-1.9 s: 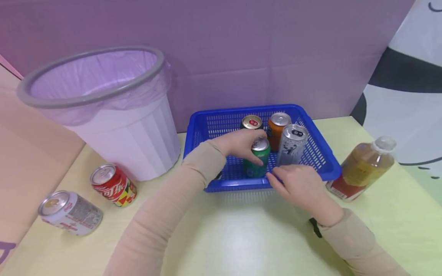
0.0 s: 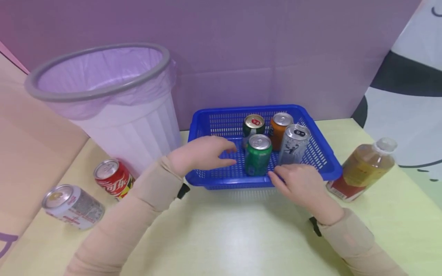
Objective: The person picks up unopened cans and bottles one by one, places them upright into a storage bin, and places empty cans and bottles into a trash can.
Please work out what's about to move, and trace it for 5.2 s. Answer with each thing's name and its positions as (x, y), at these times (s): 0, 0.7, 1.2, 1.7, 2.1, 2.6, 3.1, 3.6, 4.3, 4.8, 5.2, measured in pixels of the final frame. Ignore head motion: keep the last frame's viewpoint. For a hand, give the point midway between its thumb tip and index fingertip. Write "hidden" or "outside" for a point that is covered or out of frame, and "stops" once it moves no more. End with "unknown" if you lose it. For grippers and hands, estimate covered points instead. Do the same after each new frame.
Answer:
left hand: (237, 157) (230, 171) (225, 173) (222, 175) (216, 176) (186, 161) (142, 151) (114, 144) (103, 146) (113, 153) (119, 158)

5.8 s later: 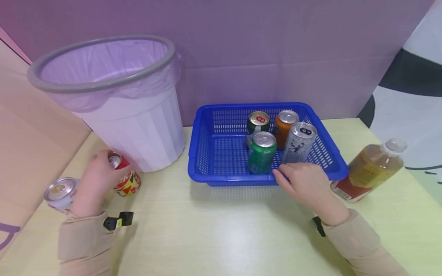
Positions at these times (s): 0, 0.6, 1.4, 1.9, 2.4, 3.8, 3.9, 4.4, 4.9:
red cola can: (123, 174) (123, 174) (122, 174) (122, 174) (123, 171) (141, 171) (144, 170) (155, 171) (159, 172)
left hand: (124, 159) (126, 163) (126, 165) (125, 165) (125, 162) (143, 160) (147, 160) (160, 163) (166, 165)

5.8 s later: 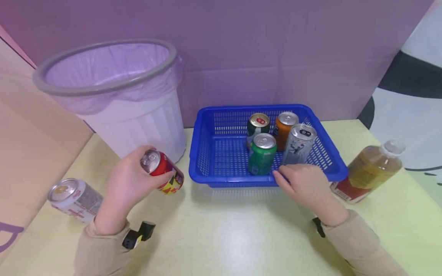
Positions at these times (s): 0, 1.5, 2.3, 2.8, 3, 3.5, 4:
red cola can: (163, 171) (174, 148) (200, 146) (207, 152) (208, 152) (215, 137) (225, 122)
left hand: (165, 164) (174, 140) (202, 140) (210, 144) (212, 145) (220, 129) (231, 114)

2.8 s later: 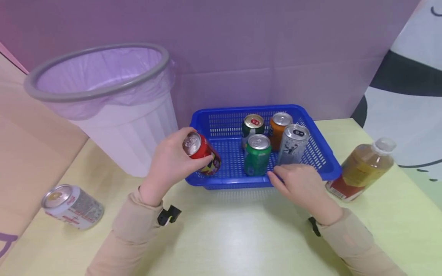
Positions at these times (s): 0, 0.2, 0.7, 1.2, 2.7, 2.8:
red cola can: (202, 154) (203, 154) (210, 139) (219, 124) (227, 122) (226, 123)
left hand: (205, 146) (207, 147) (214, 131) (225, 116) (231, 114) (231, 114)

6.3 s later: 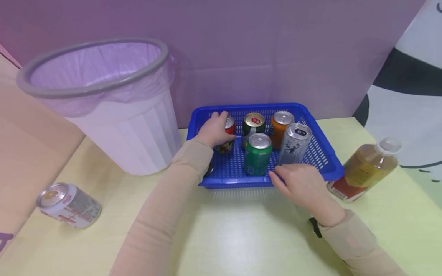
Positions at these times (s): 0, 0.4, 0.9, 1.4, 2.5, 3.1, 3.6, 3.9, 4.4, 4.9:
left hand: (233, 126) (232, 127) (229, 124) (228, 126) (226, 143) (223, 154) (221, 159) (219, 161) (216, 164) (210, 160)

